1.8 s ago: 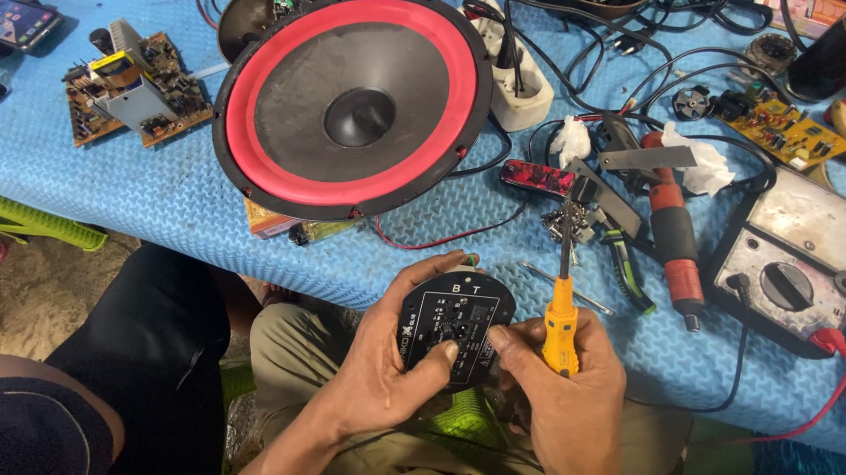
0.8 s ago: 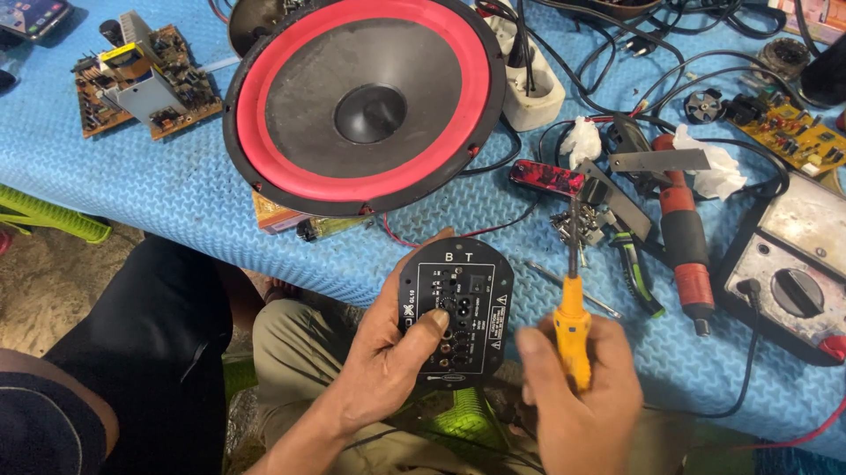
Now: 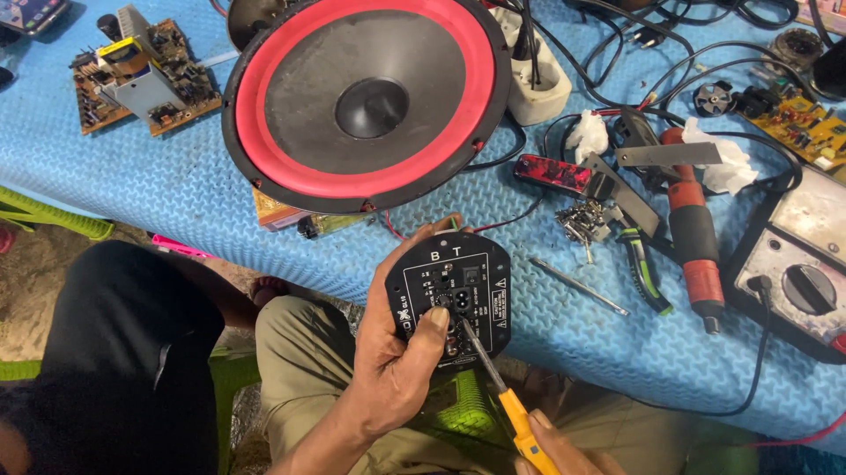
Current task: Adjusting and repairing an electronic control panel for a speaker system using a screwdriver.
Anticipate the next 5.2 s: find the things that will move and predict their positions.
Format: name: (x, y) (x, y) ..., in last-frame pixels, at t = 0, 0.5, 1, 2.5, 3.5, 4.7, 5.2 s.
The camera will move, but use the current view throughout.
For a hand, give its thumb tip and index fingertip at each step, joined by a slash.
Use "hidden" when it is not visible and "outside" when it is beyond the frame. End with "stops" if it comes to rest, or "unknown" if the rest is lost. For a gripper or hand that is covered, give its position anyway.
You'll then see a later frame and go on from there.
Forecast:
black control panel with green circuit board: (448, 303) (454, 302) (454, 303) (463, 304) (462, 300) (467, 309) (466, 320)
yellow-handled screwdriver: (510, 404) (508, 401) (503, 400) (546, 278) (557, 389) hidden (539, 413)
left hand: (439, 308)/(429, 233) (449, 319)/(432, 240) (450, 317)/(433, 241) (463, 315)/(455, 238) (459, 326)/(460, 256) (451, 347)/(481, 306) (442, 358)/(479, 316)
right hand: (534, 453)/(533, 412) (533, 454)/(534, 409) (521, 455)/(528, 402) (508, 309)/(553, 268) (584, 440)/(606, 410) unknown

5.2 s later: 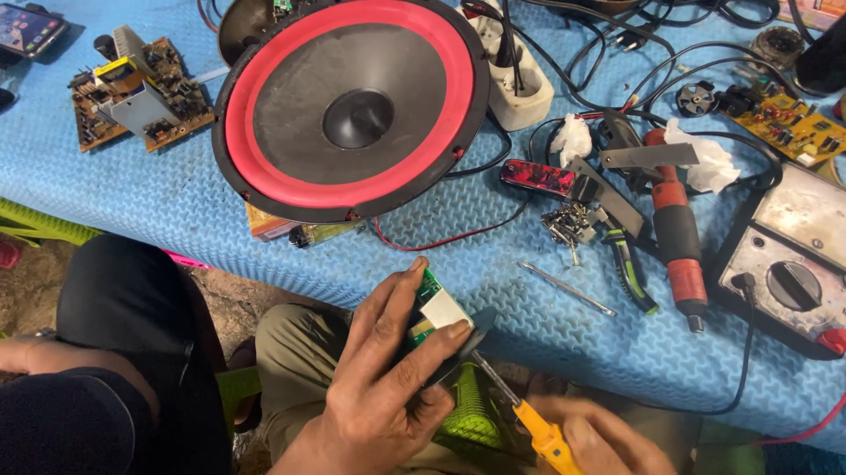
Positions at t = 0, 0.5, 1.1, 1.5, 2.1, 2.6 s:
black control panel with green circuit board: (444, 326) (449, 329) (442, 318) (427, 307) (416, 301) (441, 306)
yellow-handled screwdriver: (529, 417) (531, 421) (518, 413) (556, 403) (550, 398) (539, 348)
left hand: (421, 364)/(456, 322) (430, 360)/(462, 323) (421, 361)/(454, 319) (416, 323)/(418, 247) (397, 283)/(404, 233) (424, 289)/(435, 248)
right hand: (575, 437)/(539, 421) (595, 451)/(551, 403) (536, 466)/(531, 403) (566, 455)/(575, 399) (572, 385)/(532, 402) (493, 380)/(526, 343)

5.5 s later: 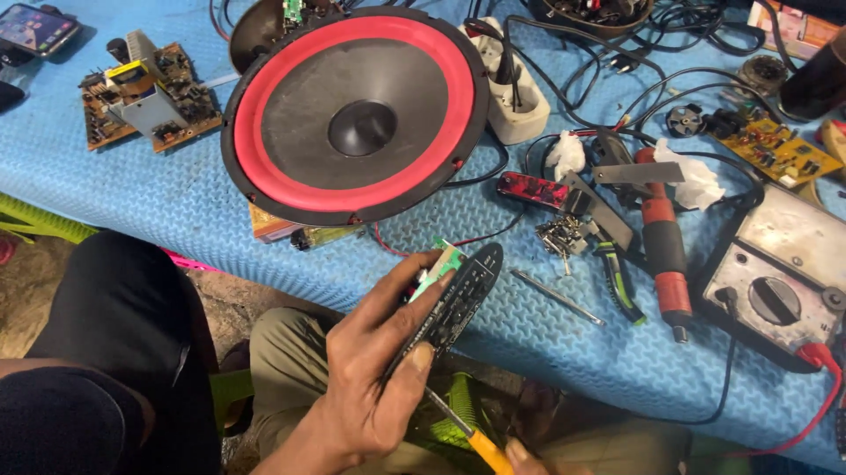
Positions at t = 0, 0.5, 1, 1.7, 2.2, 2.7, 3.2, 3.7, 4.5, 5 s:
black control panel with green circuit board: (447, 303) (432, 286) (435, 271) (431, 268) (463, 264) (454, 258) (463, 276) (430, 272) (452, 281) (469, 293)
yellow-handled screwdriver: hidden (763, 388) (785, 211) (820, 221) stops
clump of screws on a magnet: (563, 236) (563, 236) (563, 236) (563, 236) (572, 226) (581, 214) outside outside stops
thin metal screwdriver shaft: (556, 297) (556, 297) (556, 297) (556, 297) (556, 297) (556, 297) (556, 297) (556, 297) (669, 279) hidden
left hand: (422, 348)/(445, 280) (430, 336)/(459, 273) (440, 305)/(465, 242) (431, 304)/(441, 243) (472, 297)/(476, 231) (458, 286)/(463, 220) (462, 305)/(471, 240) (409, 323)/(424, 256) (442, 313)/(460, 253) (461, 327)/(482, 269)

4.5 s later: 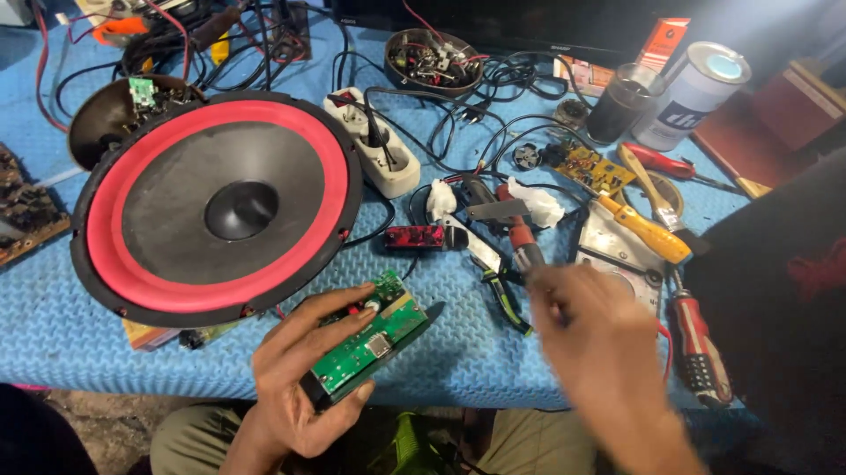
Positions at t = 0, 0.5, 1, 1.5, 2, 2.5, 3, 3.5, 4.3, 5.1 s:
black control panel with green circuit board: (370, 343) (388, 349) (384, 349) (382, 345) (379, 340) (374, 337) (380, 339) (375, 342) (374, 331) (396, 343)
thin metal screwdriver shaft: (545, 293) hidden hidden hidden (555, 254) stops
flat grey metal strip: (497, 210) (497, 213) (488, 174) (480, 139) (473, 109) (454, 62) stops
red patterned lighter: (422, 237) (422, 237) (422, 237) (422, 237) (422, 237) (422, 237) (422, 237) (422, 237) (447, 112) (410, 65)
left hand: (366, 377)/(372, 315) (387, 384)/(396, 324) (381, 384)/(393, 320) (378, 382)/(390, 319) (382, 372)/(388, 309) (371, 372)/(387, 316) (377, 370)/(390, 311) (375, 377)/(387, 314) (378, 364)/(385, 305) (397, 390)/(392, 321)
right hand: (530, 292)/(526, 281) (520, 217)/(511, 208) (488, 230)/(485, 236) (475, 245)/(482, 247) (475, 118)/(491, 136) (466, 47)/(465, 45) (623, 312)/(603, 258) (459, 218)/(462, 186) (447, 130)/(447, 114) (490, 338)/(471, 295)

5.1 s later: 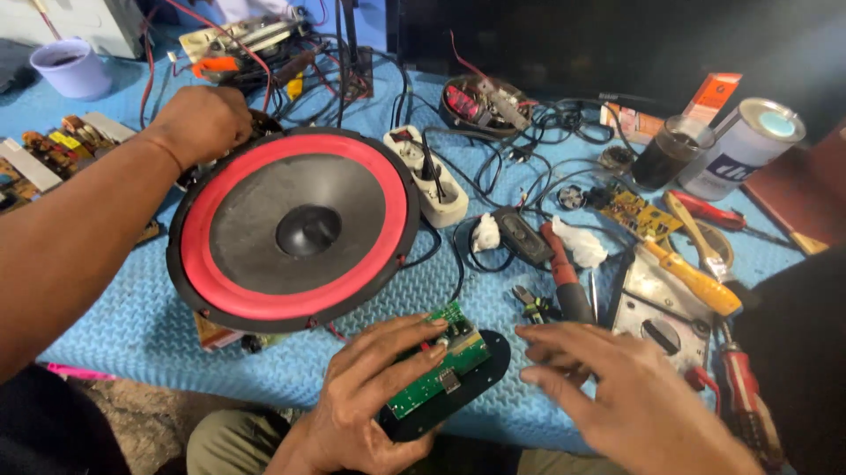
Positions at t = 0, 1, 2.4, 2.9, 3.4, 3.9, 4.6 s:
black control panel with green circuit board: (443, 369) (443, 394) (470, 363) (463, 374) (462, 382) (465, 394) (456, 383)
left hand: (440, 414)/(441, 347) (458, 469)/(442, 376) (426, 399)/(421, 352) (419, 405)/(410, 360) (426, 416)/(400, 350) (458, 432)/(443, 350) (447, 424)/(412, 331)
right hand: (529, 374)/(511, 330) (506, 393)/(504, 374) (520, 382)/(532, 379) (515, 382)/(527, 380) (516, 372)/(519, 374) (522, 370)/(520, 378) (520, 400)/(539, 362)

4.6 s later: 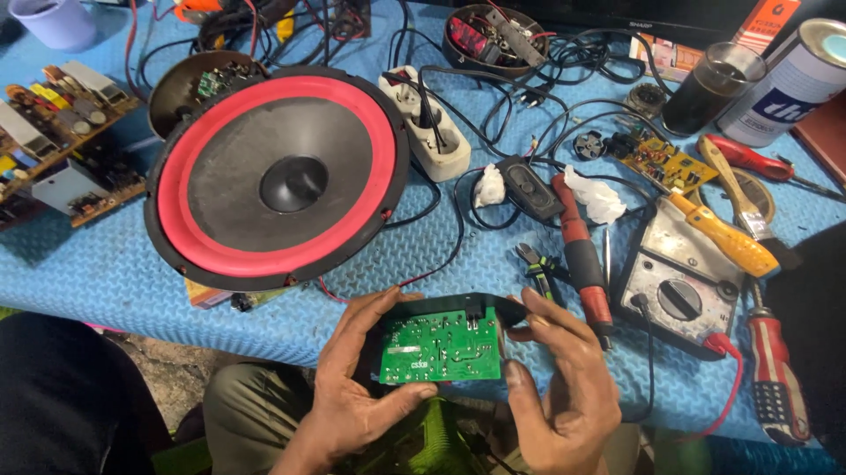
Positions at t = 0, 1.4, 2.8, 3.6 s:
black control panel with green circuit board: (443, 342) (450, 395) (450, 397) (439, 398)
left hand: (430, 384)/(397, 288) (385, 384)/(468, 335) (480, 469)/(425, 339) (472, 467)/(422, 336)
right hand: (513, 361)/(534, 321) (474, 333)/(466, 309) (492, 423)/(496, 320) (483, 418)/(500, 328)

